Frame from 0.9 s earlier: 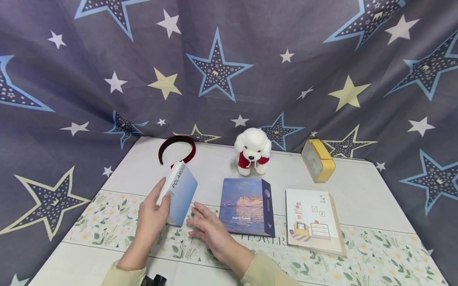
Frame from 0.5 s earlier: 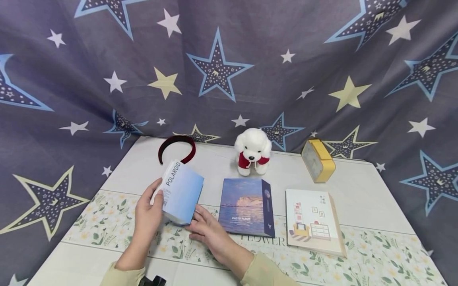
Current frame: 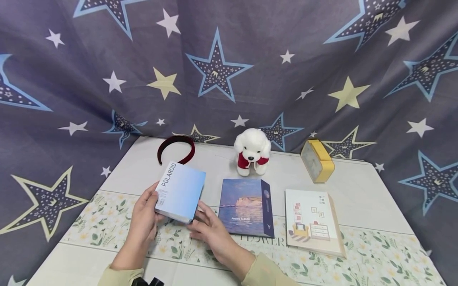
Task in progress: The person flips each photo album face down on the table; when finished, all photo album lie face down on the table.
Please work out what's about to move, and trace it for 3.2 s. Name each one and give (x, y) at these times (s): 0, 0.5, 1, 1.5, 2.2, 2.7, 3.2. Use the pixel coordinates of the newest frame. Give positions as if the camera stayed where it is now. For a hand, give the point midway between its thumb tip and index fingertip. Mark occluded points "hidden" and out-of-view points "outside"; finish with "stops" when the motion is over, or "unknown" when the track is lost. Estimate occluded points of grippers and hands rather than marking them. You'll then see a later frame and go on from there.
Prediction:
light blue Polaroid photo album: (180, 192) (184, 195) (185, 197) (184, 199) stops
left hand: (155, 185) (160, 191) (162, 196) (163, 200) (171, 197) (192, 195) (202, 194)
right hand: (192, 210) (196, 208) (195, 209) (195, 211) (223, 212) (278, 201) (299, 191)

